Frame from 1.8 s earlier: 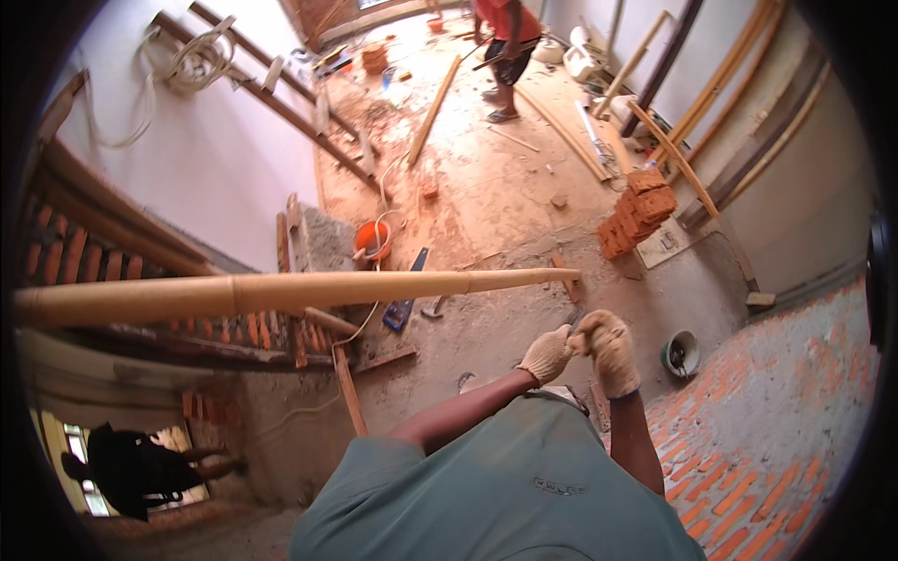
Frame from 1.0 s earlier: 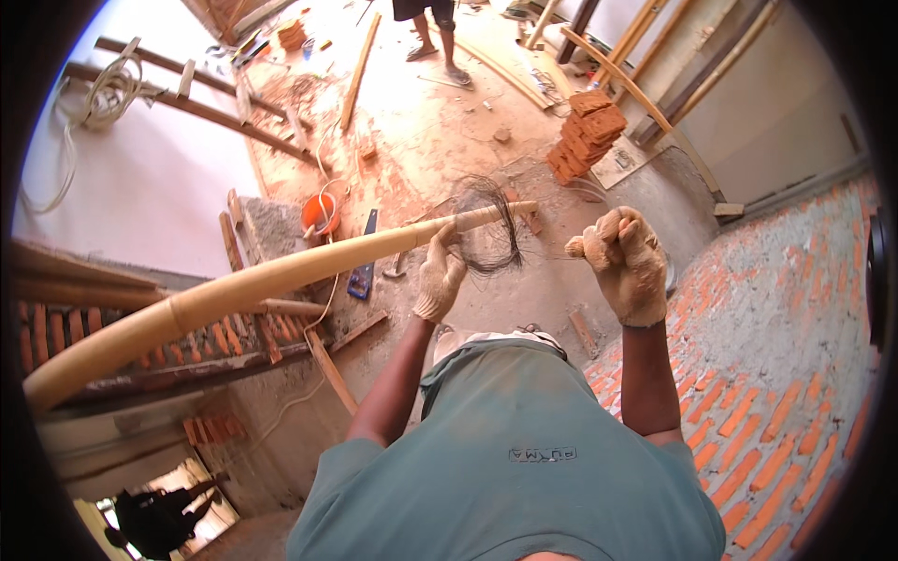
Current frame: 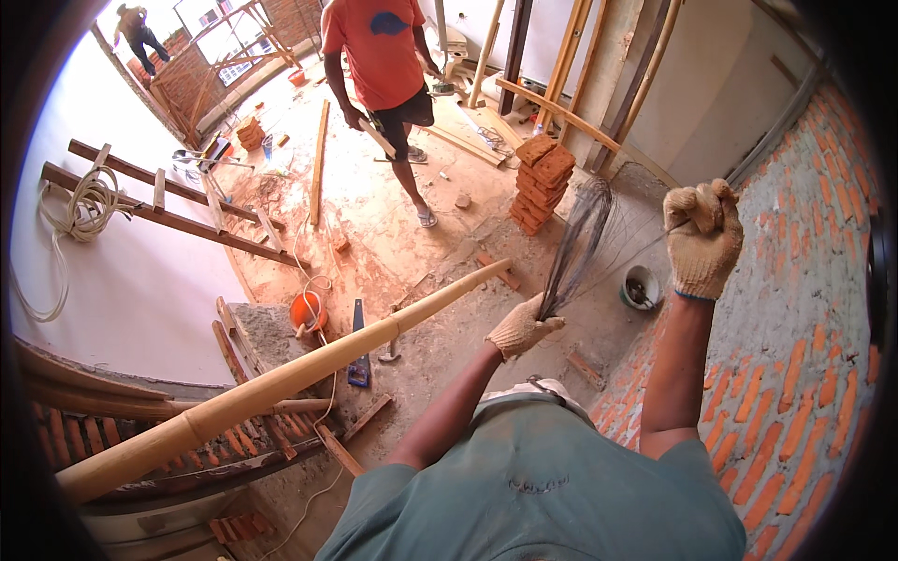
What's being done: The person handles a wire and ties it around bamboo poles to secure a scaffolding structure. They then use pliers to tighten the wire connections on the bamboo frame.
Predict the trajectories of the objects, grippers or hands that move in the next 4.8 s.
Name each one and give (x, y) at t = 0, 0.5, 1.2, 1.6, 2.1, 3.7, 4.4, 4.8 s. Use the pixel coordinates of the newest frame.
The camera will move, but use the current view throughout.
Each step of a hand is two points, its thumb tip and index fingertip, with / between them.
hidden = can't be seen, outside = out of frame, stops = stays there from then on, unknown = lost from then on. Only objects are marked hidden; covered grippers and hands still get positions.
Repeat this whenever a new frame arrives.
looped bundle of dark tie wire: (577, 250) (479, 309) (603, 292) (622, 301) (575, 331) hidden hidden hidden
thin length of tie wire: (645, 245) (743, 283) hidden hidden hidden hidden hidden (623, 432)
left hand: (564, 323)/(558, 303) (465, 366)/(460, 362) (570, 326)/(562, 334) (575, 332)/(567, 340) (504, 354)/(503, 352) (588, 282)/(600, 271) (639, 397)/(627, 388) (700, 367)/(696, 367)
right hand: (732, 192)/(728, 197) (786, 262)/(785, 265) (600, 403)/(591, 413) (600, 424)/(595, 427) (609, 408)/(605, 410) (570, 359)/(569, 364) (567, 447)/(571, 450) (518, 476)/(517, 476)

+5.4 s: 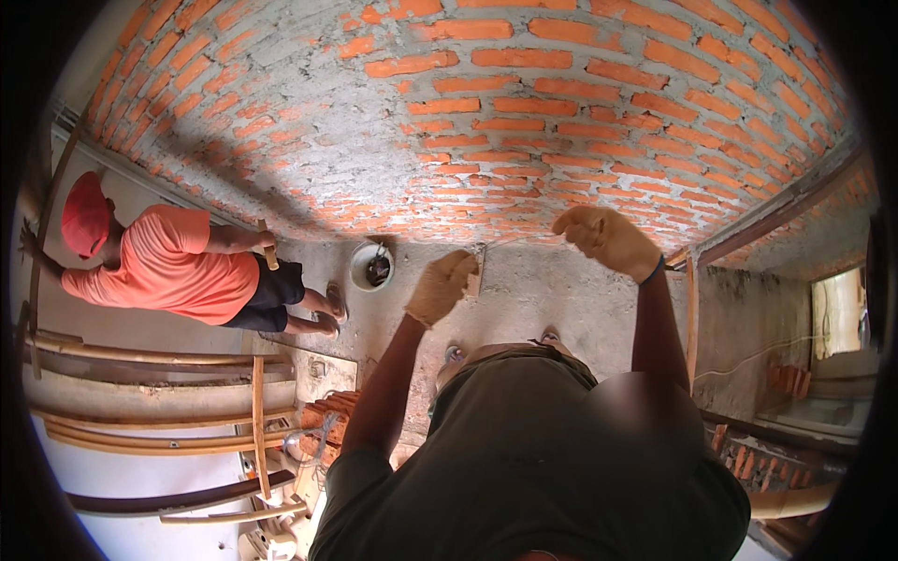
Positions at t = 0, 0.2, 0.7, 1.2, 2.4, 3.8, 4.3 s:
thin length of tie wire: (516, 238) (492, 226) (507, 277) (517, 264) (477, 269) (442, 230) (446, 243)
left hand: (476, 266)/(479, 274) (447, 265)/(454, 283) (455, 286)/(464, 305) (443, 275)/(455, 287) (346, 257)/(363, 262) (347, 217)/(361, 213) (352, 234)/(371, 226)
right hand: (563, 234)/(558, 236) (557, 214)/(547, 199) (563, 260)/(562, 260) (592, 238)/(583, 235) (603, 233)/(599, 228) (499, 278)/(496, 272) (499, 234)/(494, 241)

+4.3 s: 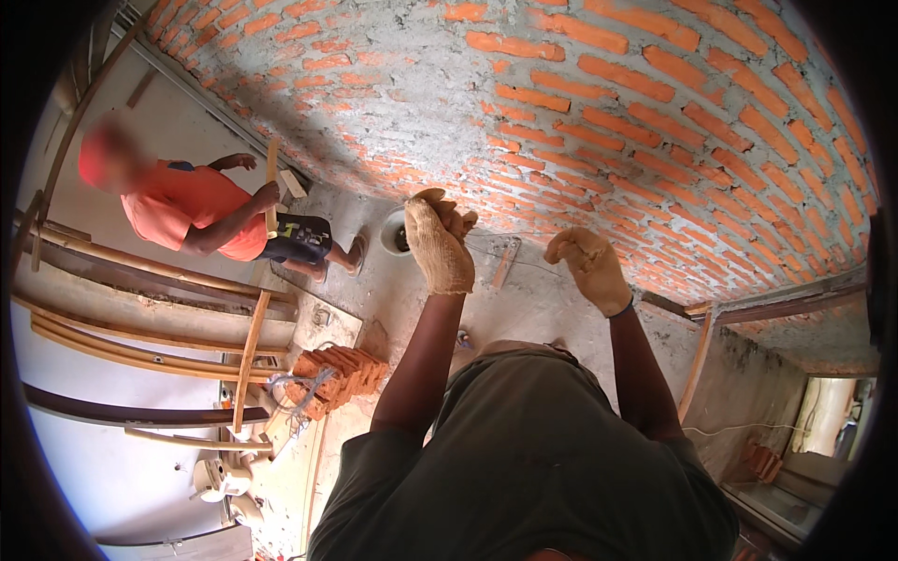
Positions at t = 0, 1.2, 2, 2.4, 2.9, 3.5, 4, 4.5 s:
thin length of tie wire: (508, 236) (588, 309) hidden hidden hidden hidden (380, 354) (398, 353)
left hand: (416, 199)/(435, 196) (487, 256)/(515, 285) (506, 353)/(522, 394) (431, 392)/(459, 419) (299, 406)/(317, 413) (260, 394)/(297, 385) (254, 390)/(285, 378) (266, 391)/(288, 390)
right hand: (561, 242)/(552, 247) (692, 299)/(689, 302) (687, 402)/(681, 396) (676, 439)/(673, 434) (649, 422)/(647, 413) (574, 412)/(571, 413) (567, 353)/(565, 346) (535, 302)/(513, 300)

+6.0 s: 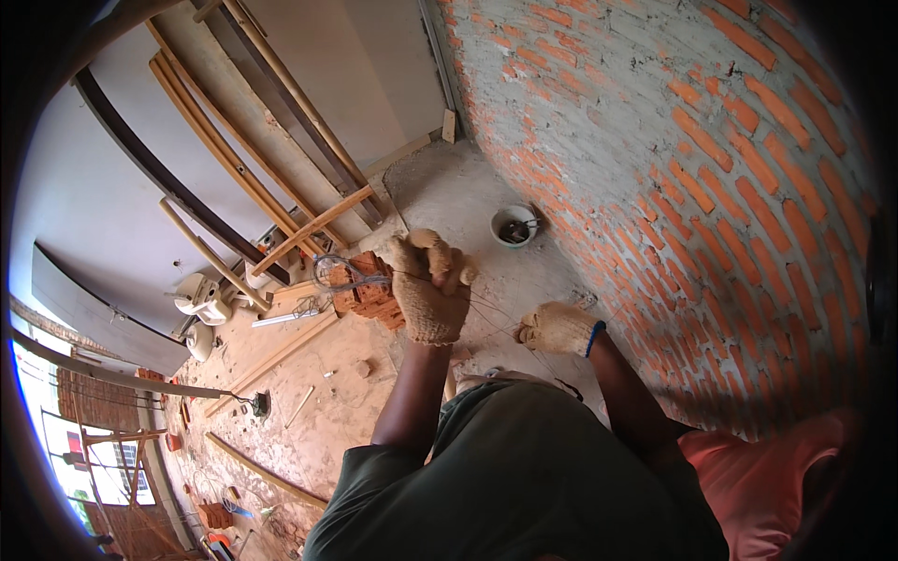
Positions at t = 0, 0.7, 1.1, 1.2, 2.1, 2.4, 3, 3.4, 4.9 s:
thin length of tie wire: (491, 311) (497, 289) (495, 320) (495, 322) (506, 296) (476, 272) (573, 295) (541, 305) (552, 292)
left hand: (391, 238)/(429, 241) (430, 216)/(469, 225) (443, 223)/(482, 223) (436, 225)/(474, 222) (437, 231)/(447, 227) (382, 212)/(395, 199) (518, 287)/(548, 292) (495, 302)/(526, 303) (529, 291)/(558, 293)
right hand: (522, 333)/(526, 332) (568, 298)/(562, 281) (532, 357)/(521, 343) (537, 357)/(525, 342) (552, 345)/(545, 338) (569, 372)/(565, 369) (622, 256)/(606, 249) (580, 271)/(572, 267) (576, 270)/(572, 255)

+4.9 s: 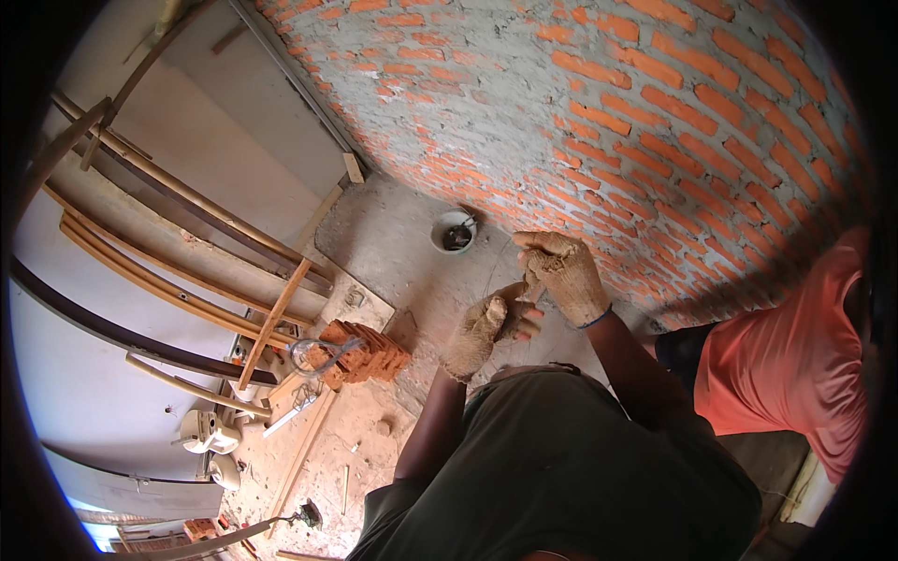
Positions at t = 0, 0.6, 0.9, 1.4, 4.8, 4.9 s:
thin length of tie wire: (516, 285) (532, 309) (530, 307) (531, 299) hidden (426, 168)
left hand: (495, 296)/(523, 282) (536, 323)/(540, 349) (535, 316)/(528, 353) (523, 305)/(528, 343) (395, 251)/(383, 223) (438, 237)/(439, 202)
right hand: (528, 253)/(519, 241) (535, 281)/(519, 278) (540, 272)/(534, 274) (553, 258)/(547, 259) (584, 160)/(582, 151) (465, 148)/(470, 147)

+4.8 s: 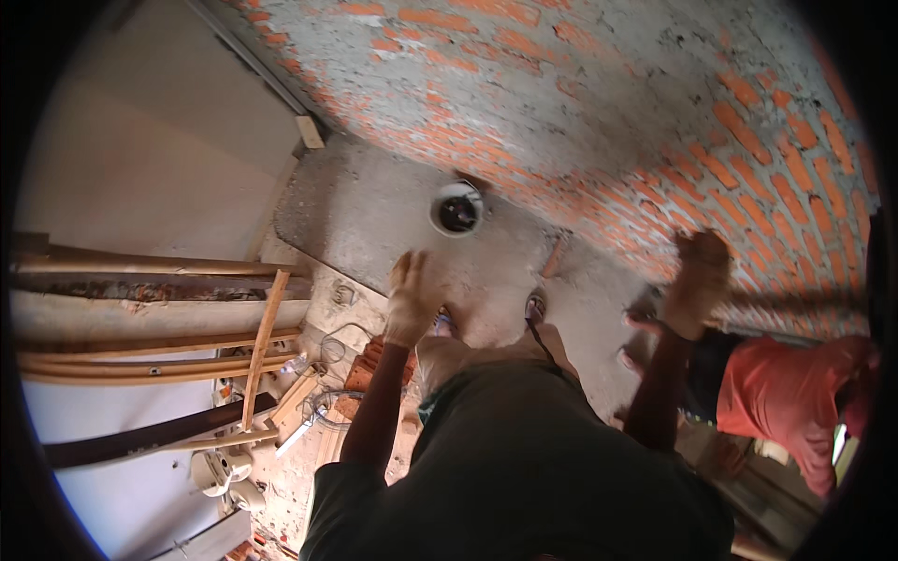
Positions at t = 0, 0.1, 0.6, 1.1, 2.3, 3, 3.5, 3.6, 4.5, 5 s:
thin length of tie wire: hidden (557, 238) (649, 280) (647, 258) (511, 208) (567, 198) (508, 210) (474, 267) (446, 237) (467, 238)
left hand: (447, 292)/(419, 251) (522, 288)/(516, 237) (553, 278)/(549, 288) (558, 251)/(540, 286) (460, 186)/(446, 210) (485, 238)/(490, 237) (450, 194)/(449, 194) (418, 178)/(421, 184) (406, 167)/(411, 180) (428, 152)/(420, 177)
right hand: (733, 263)/(723, 237) (640, 242)/(633, 226) (798, 310)/(798, 292) (762, 263)/(759, 259) (558, 245)/(553, 235) (611, 205)/(606, 196) (565, 236)/(561, 229) (531, 318)/(519, 311) (528, 304)/(523, 297) (551, 310)/(535, 300)

